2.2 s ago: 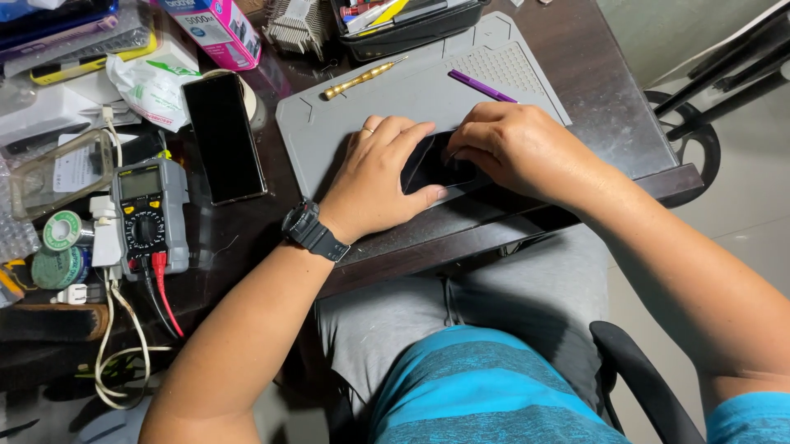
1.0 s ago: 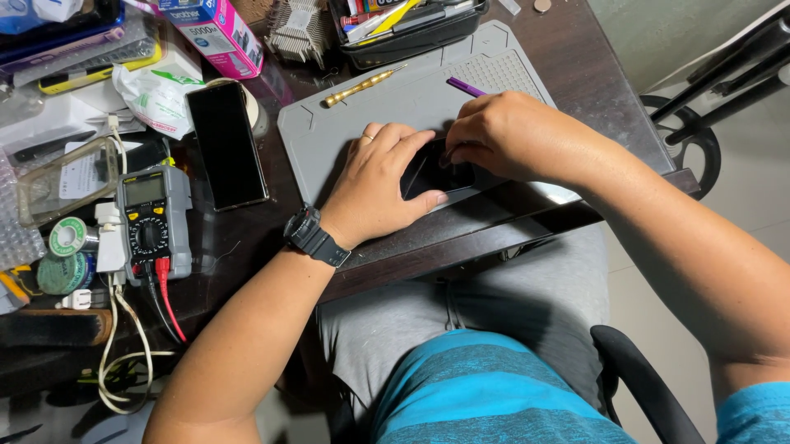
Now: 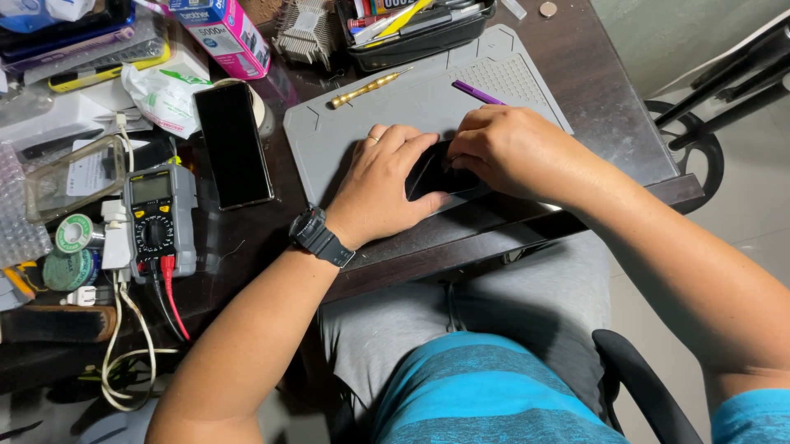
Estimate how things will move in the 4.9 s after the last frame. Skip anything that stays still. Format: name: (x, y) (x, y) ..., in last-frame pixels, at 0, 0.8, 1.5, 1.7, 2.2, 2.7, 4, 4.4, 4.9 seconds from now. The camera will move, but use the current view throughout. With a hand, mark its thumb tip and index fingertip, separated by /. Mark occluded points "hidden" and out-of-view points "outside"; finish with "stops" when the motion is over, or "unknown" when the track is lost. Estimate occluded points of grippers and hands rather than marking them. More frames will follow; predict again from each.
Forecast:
left hand: (439, 199)/(437, 141) (440, 200)/(437, 140) (439, 200)/(434, 142) (440, 201)/(433, 145) (440, 201)/(434, 148) (443, 200)/(439, 152) (444, 191)/(444, 180) (447, 197)/(445, 171) (450, 198)/(445, 139)
right hand: (460, 167)/(468, 162) (460, 167)/(464, 159) (459, 168)/(462, 163) (454, 169)/(455, 164) (453, 168)/(450, 165) (512, 149)/(503, 136) (472, 192)/(481, 188) (465, 191)/(467, 170) (462, 195)/(464, 146)

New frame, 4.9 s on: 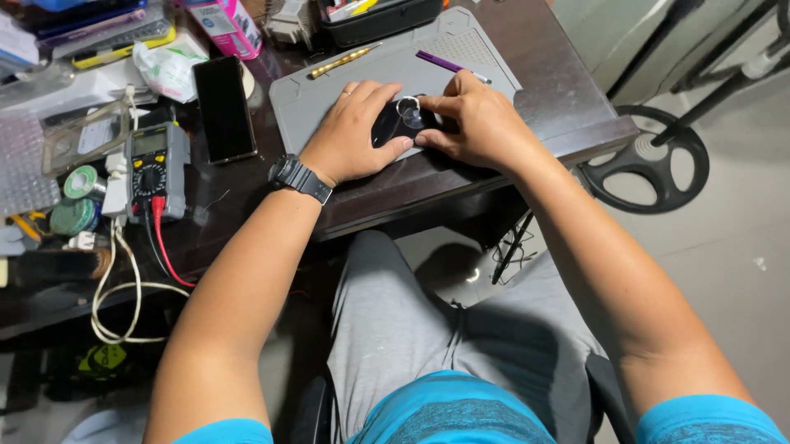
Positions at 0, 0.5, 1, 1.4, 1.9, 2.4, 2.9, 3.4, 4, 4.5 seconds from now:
left hand: (407, 142)/(400, 89) (403, 143)/(412, 114) (403, 150)/(408, 129) (402, 154)/(406, 132) (401, 126)/(404, 122) (401, 126)/(405, 122) (400, 115)/(400, 115) (404, 148)/(410, 136) (408, 149)/(416, 139) (407, 148)/(407, 126)
right hand: (420, 141)/(420, 99) (417, 139)/(419, 104) (420, 143)/(420, 113) (421, 148)/(424, 124) (415, 153)/(407, 134) (426, 149)/(427, 133) (428, 148)/(426, 131) (431, 149)/(429, 132) (432, 149)/(431, 133) (429, 149)/(424, 123)

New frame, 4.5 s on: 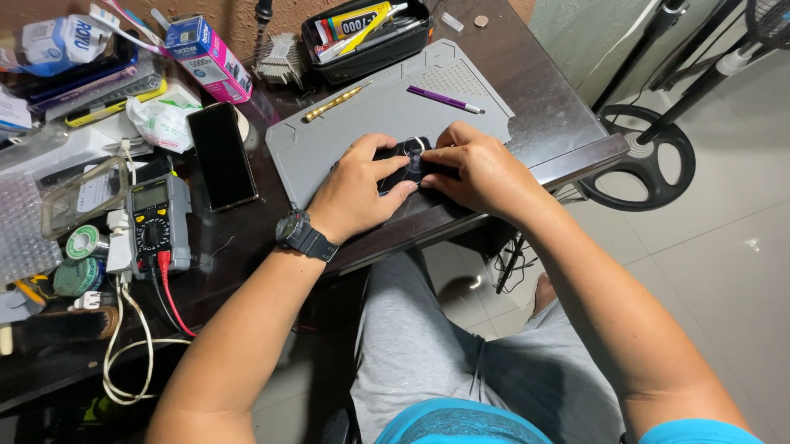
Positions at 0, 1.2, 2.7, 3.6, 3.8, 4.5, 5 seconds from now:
black smartphone: (384, 169) (394, 169) (572, 343) (562, 347) (560, 343) stops
clear suction cup with metal ring: (413, 155) (418, 156) (593, 345) (587, 353) (584, 347) stops
purple-handled pry knife: (446, 100) (440, 100) (678, 343) (661, 358) (656, 354) (650, 355) (648, 352)
left hand: (409, 185)/(408, 163) (424, 180)/(405, 163) (597, 370)/(576, 355) (588, 377)/(572, 363) (588, 373)/(570, 360) stops
right hand: (432, 184)/(424, 159) (461, 105)/(463, 115) (649, 356)/(657, 342) (626, 356)/(640, 350) (623, 353)/(636, 345) (622, 354)/(631, 345) (617, 353)/(628, 343)

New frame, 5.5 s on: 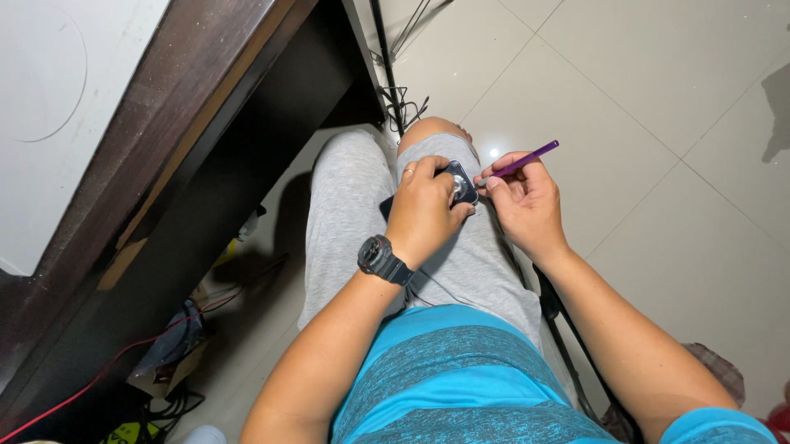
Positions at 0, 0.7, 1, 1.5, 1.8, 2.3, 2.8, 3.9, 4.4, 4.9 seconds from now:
left hand: (467, 210)/(445, 203) (464, 209)/(452, 179) (472, 210)/(457, 191) (473, 211)/(455, 200) (475, 210)/(455, 203) (478, 208)/(456, 204) (480, 207)/(458, 205) (479, 206)/(465, 195) (476, 202)/(461, 192) (474, 195)/(460, 185)

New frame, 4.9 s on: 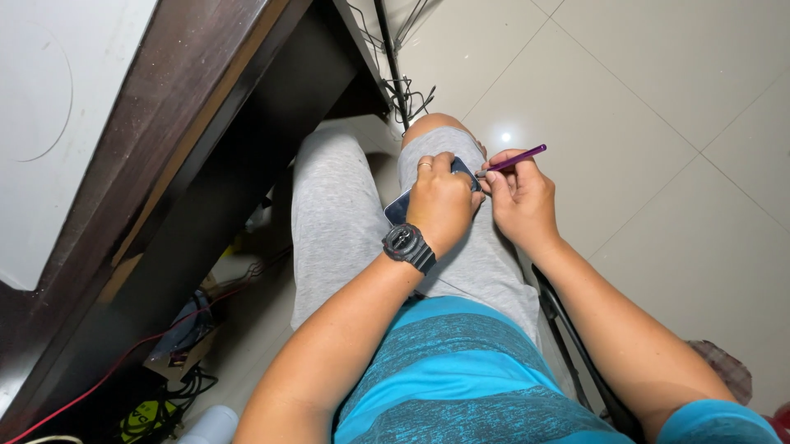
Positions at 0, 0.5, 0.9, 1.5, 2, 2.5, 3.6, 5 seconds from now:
clear suction cup with metal ring: (462, 179) (462, 178) (463, 180) (453, 183) (455, 184) (451, 184) (448, 190) (454, 190)
purple-handled pry knife: (510, 160) (511, 161) (507, 162) (497, 161) (495, 165) (480, 173) (497, 161) (496, 161)
left hand: (475, 198)/(461, 188) (477, 200)/(460, 187) (477, 200)/(460, 186) (470, 202)/(453, 190) (471, 202)/(452, 190) (466, 196)/(449, 189) (470, 203)/(439, 213) (473, 204)/(448, 206)
right hand: (495, 171)/(494, 161) (494, 171)/(495, 161) (492, 172)/(491, 163) (483, 174)/(481, 166) (481, 175)/(478, 167) (473, 178)/(469, 174) (479, 177)/(480, 163) (478, 175)/(478, 163)

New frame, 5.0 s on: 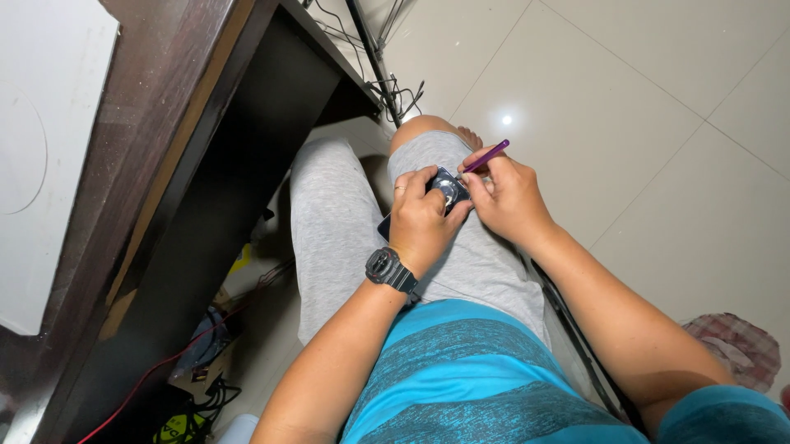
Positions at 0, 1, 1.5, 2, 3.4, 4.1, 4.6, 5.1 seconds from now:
purple-handled pry knife: (483, 159) (471, 164) (476, 161) (480, 159) (482, 157) (482, 158) (464, 175) (482, 158)
right hand: (467, 175)/(465, 163) (459, 178)/(457, 173) (466, 176)/(462, 166) (464, 177)/(463, 167) (467, 174)/(466, 161) (465, 177)/(465, 163) (457, 184)/(456, 176) (466, 177)/(465, 166)

